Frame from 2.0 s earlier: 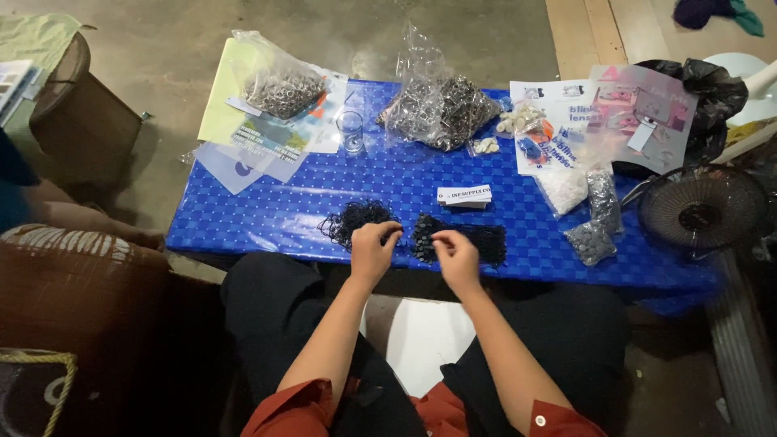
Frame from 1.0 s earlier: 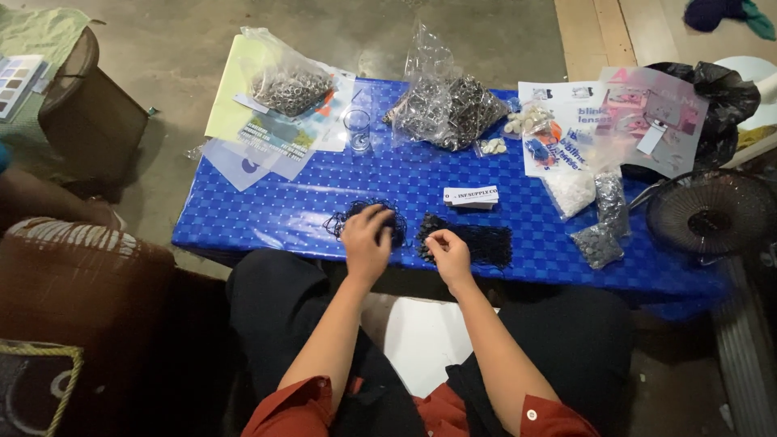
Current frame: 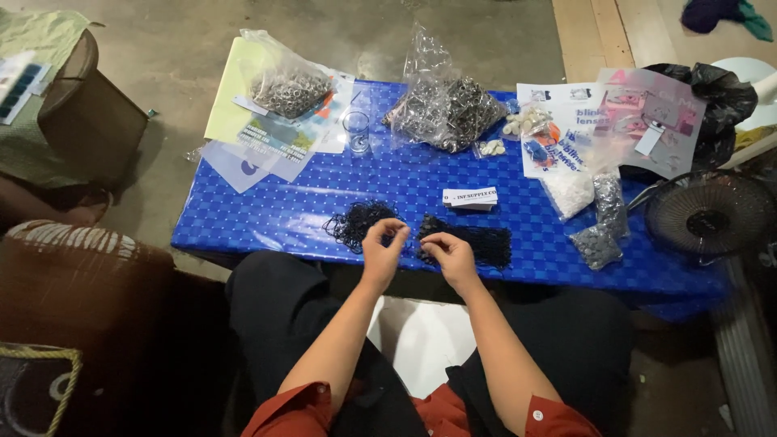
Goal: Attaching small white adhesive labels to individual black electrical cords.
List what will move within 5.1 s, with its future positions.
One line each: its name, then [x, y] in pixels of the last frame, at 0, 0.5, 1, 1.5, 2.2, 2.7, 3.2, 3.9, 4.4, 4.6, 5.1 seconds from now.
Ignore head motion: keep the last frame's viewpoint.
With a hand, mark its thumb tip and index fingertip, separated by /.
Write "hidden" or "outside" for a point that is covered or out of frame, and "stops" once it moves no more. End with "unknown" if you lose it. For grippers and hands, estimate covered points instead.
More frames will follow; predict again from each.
thin black cord: [414, 237] [425, 227] [467, 234] [467, 236] hidden hidden hidden hidden hidden hidden hidden
thin black cord: hidden hidden hidden hidden hidden [411, 235] [429, 250] [438, 236] [445, 251] [444, 254] [462, 234]
left hand: [407, 229]/[404, 227] [387, 223]/[386, 222] [426, 234]/[427, 230] [423, 237]/[425, 231] [363, 226]/[363, 223] [412, 236]/[413, 233] [424, 254]/[426, 251] [388, 236]/[392, 233] [447, 262]/[447, 253] [443, 262]/[444, 254] [420, 236]/[418, 233]
right hand: [424, 245]/[421, 240] [461, 230]/[457, 231] [509, 237]/[505, 237] [510, 246]/[508, 243] [506, 240]/[500, 238] [464, 244]/[457, 240] [430, 250]/[430, 249] [491, 227]/[491, 229] [445, 250]/[447, 245] [444, 259]/[446, 249] [503, 238]/[505, 235]

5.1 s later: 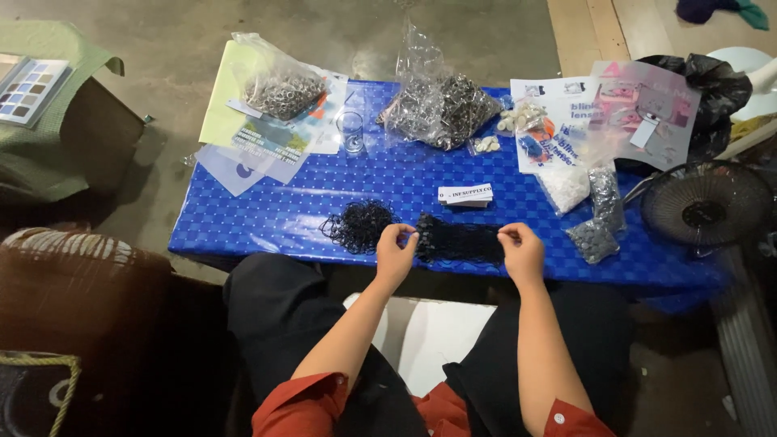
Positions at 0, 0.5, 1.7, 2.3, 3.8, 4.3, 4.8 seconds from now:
thin black cord: hidden hidden hidden [425, 251] [459, 243] hidden hidden
left hand: [416, 235]/[414, 233] [421, 233]/[420, 229] [391, 237]/[392, 233] [415, 250]/[415, 246] [407, 239]/[409, 233] [371, 228]/[371, 222] [389, 224]/[388, 224]
right hand: [499, 235]/[500, 232] [503, 240]/[504, 238] [479, 236]/[476, 233] [434, 259]/[431, 254] [501, 246]/[505, 246] [505, 243]/[510, 241] [494, 235]/[492, 233]

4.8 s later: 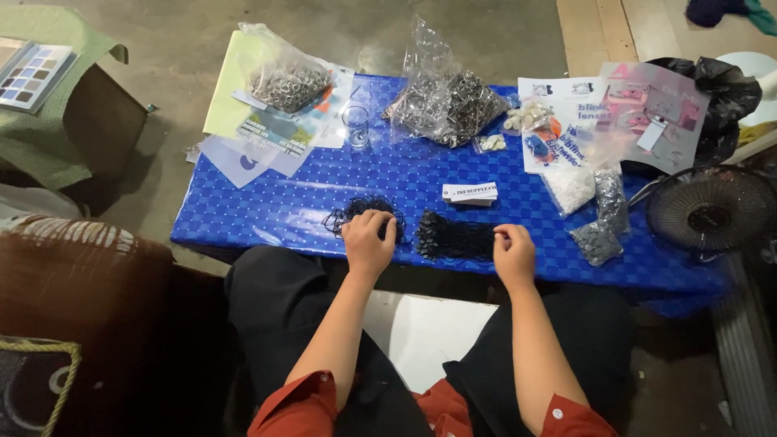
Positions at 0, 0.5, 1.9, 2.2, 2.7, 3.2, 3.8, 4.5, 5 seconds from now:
thin black cord: hidden hidden [437, 240] [442, 246] [432, 240] [467, 224] [470, 227] hidden hidden
left hand: [393, 221]/[392, 221] [392, 216]/[394, 216] [438, 240]/[439, 234] [442, 249]/[443, 243] [425, 231]/[424, 226] [428, 226]/[427, 221] [428, 227]/[431, 222] [377, 213]/[374, 211] [401, 221]/[403, 220]
right hand: [498, 235]/[496, 233] [469, 240]/[464, 240] [441, 245]/[440, 237] [445, 243]/[445, 242] [441, 250]/[437, 245] [507, 229]/[504, 225] [510, 236]/[510, 233] [515, 237]/[512, 230] [477, 234]/[467, 231]

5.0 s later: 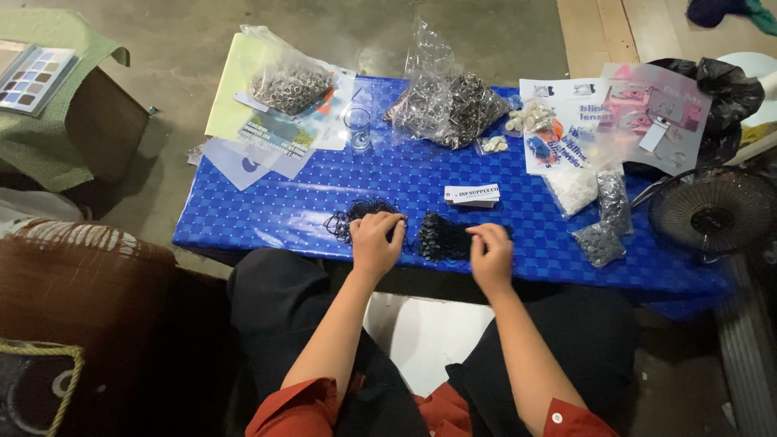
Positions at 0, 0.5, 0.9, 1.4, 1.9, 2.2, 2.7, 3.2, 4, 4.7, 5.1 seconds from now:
thin black cord: hidden [422, 244] [428, 250] [438, 231] [442, 245] [447, 251] [458, 240] [467, 232] hidden hidden hidden
left hand: [401, 223]/[403, 222] [423, 252]/[420, 258] [420, 251]/[419, 254] [388, 236]/[387, 234] [438, 251]/[438, 238] [449, 255]/[447, 247] [435, 239]/[433, 238] [430, 231]/[425, 229] [369, 227]/[373, 222] [371, 225]/[376, 212] [362, 235]/[364, 227]
right hand: [477, 236]/[468, 233] [423, 254]/[422, 237] [434, 247]/[432, 242] [501, 226]/[500, 224] [449, 250]/[447, 244] [450, 255]/[446, 252] [479, 242]/[478, 243] [504, 239]/[508, 241] stops

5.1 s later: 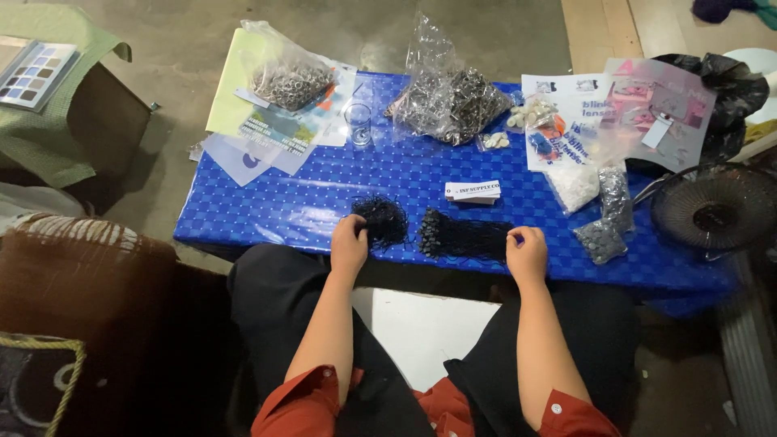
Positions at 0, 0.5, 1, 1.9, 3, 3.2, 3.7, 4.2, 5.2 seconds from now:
thin black cord: hidden hidden hidden hidden [435, 240] [443, 234] [473, 235] [472, 237] hidden
left hand: [363, 232]/[365, 224] [369, 226]/[377, 213] [383, 229]/[379, 208] [382, 229]/[388, 221] [428, 239]/[427, 238] [416, 230]/[417, 231] [430, 235]/[428, 234] [428, 236]/[427, 232] [357, 215]/[361, 202]
right hand: [510, 239]/[510, 237] [509, 239]/[508, 237] [508, 238]/[507, 236] [509, 237]/[508, 235] [445, 245]/[442, 239] [468, 241]/[466, 237] [516, 240]/[515, 238] [514, 248]/[514, 246] [517, 243]/[517, 238]

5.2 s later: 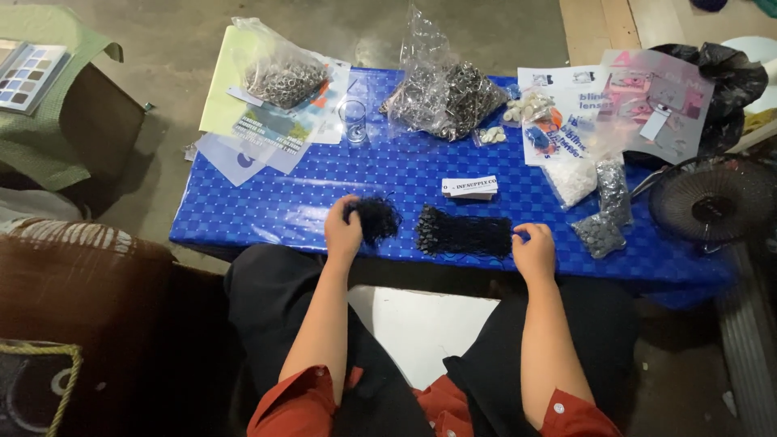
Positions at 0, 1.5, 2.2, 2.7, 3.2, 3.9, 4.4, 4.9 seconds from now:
thin black cord: hidden hidden hidden [414, 231] [415, 228] [445, 234] [467, 238] [469, 236]
left hand: [353, 214]/[358, 200] [379, 233]/[382, 229] [390, 219]/[390, 209] [414, 234]/[417, 225] [361, 215]/[363, 206] [424, 244]/[426, 240] [428, 247]/[432, 240] [425, 242]/[433, 237]
right hand: [515, 239]/[514, 233] [517, 238]/[514, 232] [493, 226]/[482, 226] [414, 243]/[415, 222] [434, 235]/[429, 233] [467, 226]/[464, 227] [505, 236]/[500, 235] [513, 238]/[505, 236]

